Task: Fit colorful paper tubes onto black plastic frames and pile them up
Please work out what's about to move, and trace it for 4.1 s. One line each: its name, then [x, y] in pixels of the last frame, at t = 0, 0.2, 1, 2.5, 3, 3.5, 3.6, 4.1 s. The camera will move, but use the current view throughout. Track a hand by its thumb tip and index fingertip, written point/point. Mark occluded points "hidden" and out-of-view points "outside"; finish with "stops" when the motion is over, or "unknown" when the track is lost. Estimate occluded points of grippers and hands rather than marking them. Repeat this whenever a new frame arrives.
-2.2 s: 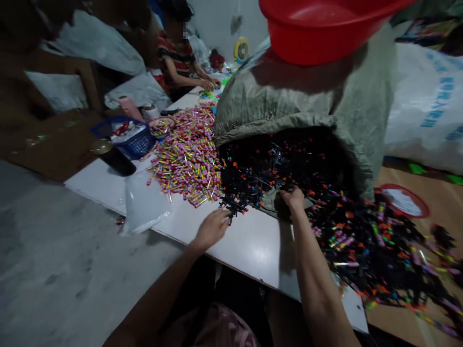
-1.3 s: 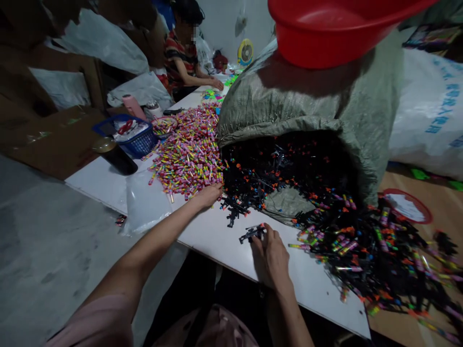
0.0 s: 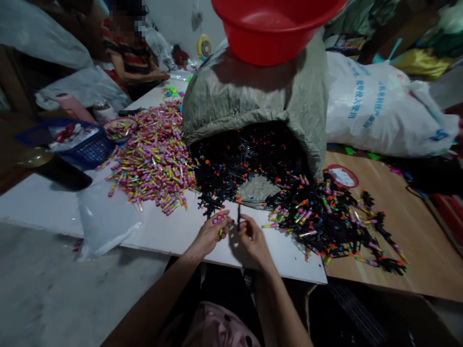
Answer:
black plastic gun-shaped frame: [239, 217] [227, 222] [249, 228] hidden hidden hidden hidden hidden
black plastic gun-shaped frame: hidden hidden hidden [214, 227] [236, 218] [247, 225] stops
handful of colorful paper tubes: [219, 222] [217, 226] [217, 229] [197, 220] [213, 216] [220, 223] [219, 227] [229, 240]
left hand: [228, 221]/[227, 216] [227, 224]/[227, 217] [227, 227]/[228, 222] [200, 213]/[201, 212] [223, 215]/[220, 210] [225, 222]/[227, 218] [227, 224]/[229, 223] [224, 241]/[230, 230]
right hand: [238, 231]/[236, 218] [227, 238]/[226, 221] [233, 229]/[235, 226] [225, 229]/[216, 224] [226, 222]/[223, 223] [230, 227]/[231, 221] [230, 227]/[230, 221] [230, 231]/[233, 231]

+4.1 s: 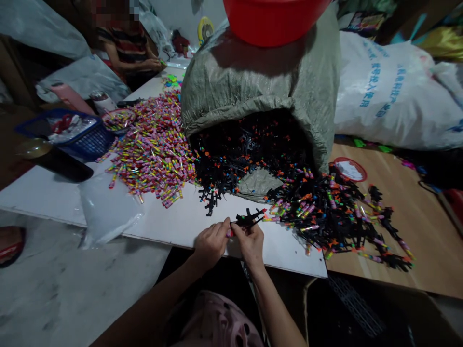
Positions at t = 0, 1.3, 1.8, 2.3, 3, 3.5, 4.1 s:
black plastic gun-shaped frame: hidden [242, 209] [250, 214] [245, 211] hidden hidden hidden
black plastic gun-shaped frame: hidden hidden hidden hidden [231, 188] [234, 211] [244, 215]
handful of colorful paper tubes: [229, 231] [221, 207] [224, 216] [228, 228] [163, 205] hidden hidden
left hand: [224, 233]/[231, 222] [227, 203]/[226, 208] [228, 216]/[234, 206] [228, 228]/[233, 213] [172, 205]/[172, 199] [170, 196]/[172, 193] [167, 204]/[174, 207]
right hand: [231, 222]/[233, 223] [234, 207]/[234, 200] [232, 214]/[234, 212] [238, 213]/[239, 216] [229, 188]/[232, 182] [231, 213]/[234, 206] [248, 225]/[241, 218]

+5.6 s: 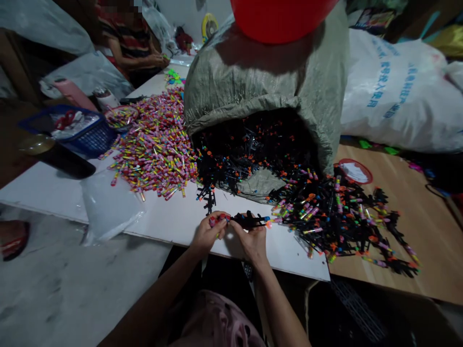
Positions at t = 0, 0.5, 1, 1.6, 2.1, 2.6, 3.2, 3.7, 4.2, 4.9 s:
black plastic gun-shaped frame: [250, 221] [251, 225] [255, 227] [257, 229] [248, 215] [253, 218] [257, 219] [263, 236] [284, 214] hidden
handful of colorful paper tubes: [218, 221] [219, 222] [221, 224] [224, 229] [223, 229] [209, 225] [214, 230] hidden hidden [210, 222]
left hand: [226, 219]/[227, 218] [228, 222]/[229, 221] [231, 224]/[231, 224] [234, 230]/[233, 228] [232, 230]/[232, 224] [215, 211]/[211, 217] [231, 227]/[223, 236] unknown
right hand: [230, 220]/[235, 220] [231, 223]/[232, 224] [234, 226]/[235, 227] [237, 229]/[238, 230] [233, 225]/[233, 222] [236, 229]/[237, 225] [242, 231]/[241, 230] [242, 250]/[239, 242] [276, 218]/[277, 226] [210, 231]/[205, 207]

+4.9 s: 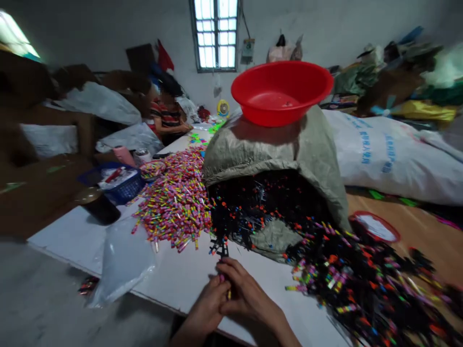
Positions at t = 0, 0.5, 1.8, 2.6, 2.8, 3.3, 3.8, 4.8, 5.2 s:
black plastic gun-shaped frame: hidden hidden hidden [270, 280] [255, 280] [270, 297] hidden hidden hidden
handful of colorful paper tubes: [224, 283] [218, 272] [191, 258] [223, 269] [221, 277] [232, 285] [236, 292] hidden hidden
left hand: [234, 277]/[232, 272] [231, 266]/[231, 269] [202, 247]/[200, 249] [232, 272]/[230, 266] [233, 274]/[232, 270] [235, 287]/[235, 277] [235, 302]/[243, 294] [195, 219]/[196, 213] [196, 241]/[194, 243]
right hand: [224, 297]/[219, 263] [255, 240]/[249, 234] [225, 220]/[219, 205] [250, 280]/[249, 272] [240, 278]/[241, 269] [242, 283]/[245, 282] unknown

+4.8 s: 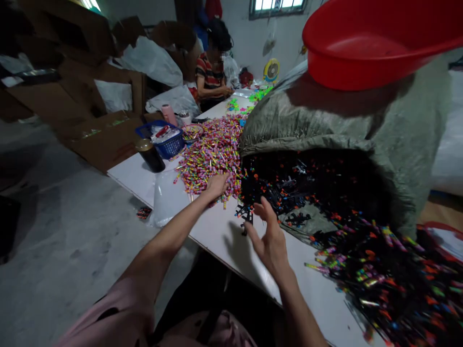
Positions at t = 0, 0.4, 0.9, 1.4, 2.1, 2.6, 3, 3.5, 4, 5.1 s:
black plastic gun-shaped frame: hidden [249, 177] [267, 216] [274, 231] [292, 253] [296, 258] [304, 249] hidden hidden hidden
black plastic gun-shaped frame: hidden hidden hidden hidden hidden hidden hidden [294, 221] [295, 223] [304, 242]
handful of colorful paper tubes: hidden [219, 207] [243, 205] [251, 222] [252, 236] [257, 249] [261, 247] hidden hidden hidden
handful of colorful paper tubes: hidden hidden hidden hidden hidden hidden hidden hidden [224, 208] [252, 223]
left hand: [228, 183]/[230, 179] [229, 201]/[225, 203] [252, 204]/[248, 205] [265, 227]/[262, 223] [264, 240]/[264, 232] [263, 252]/[270, 245] [256, 246]/[262, 238] [224, 208]/[228, 200] [228, 197]/[226, 198] [261, 231]/[258, 223]
right hand: [247, 226]/[259, 203] [254, 180]/[251, 173] [275, 216]/[273, 209] [281, 245]/[281, 222] [271, 245]/[274, 240] [276, 249]/[277, 245] [298, 247]/[299, 243] [297, 228]/[292, 216] [306, 224]/[298, 215] [281, 246]/[281, 237]

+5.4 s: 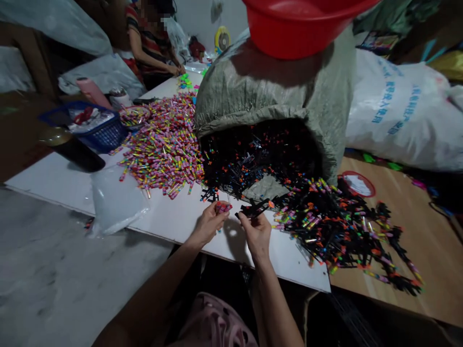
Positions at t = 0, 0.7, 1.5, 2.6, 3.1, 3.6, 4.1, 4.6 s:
black plastic gun-shaped frame: [255, 209] [262, 220] [252, 224] [313, 203] hidden hidden hidden hidden
black plastic gun-shaped frame: hidden hidden hidden hidden hidden [245, 186] [249, 195] [243, 221]
handful of colorful paper tubes: [223, 208] [227, 215] [224, 229] [214, 208] [213, 213] [212, 205] [226, 208] [218, 219]
left hand: [231, 213]/[227, 207] [240, 216]/[236, 213] [231, 226]/[233, 224] [225, 212]/[222, 210] [219, 199]/[219, 202] [223, 206]/[221, 207] [236, 206]/[234, 207] [227, 218]/[229, 217]
right hand: [237, 212]/[238, 212] [244, 219]/[244, 217] [237, 225]/[238, 225] [304, 202]/[313, 200] [217, 229]/[215, 237] [243, 192]/[240, 189] [241, 197]/[245, 198] [235, 219]/[237, 217]

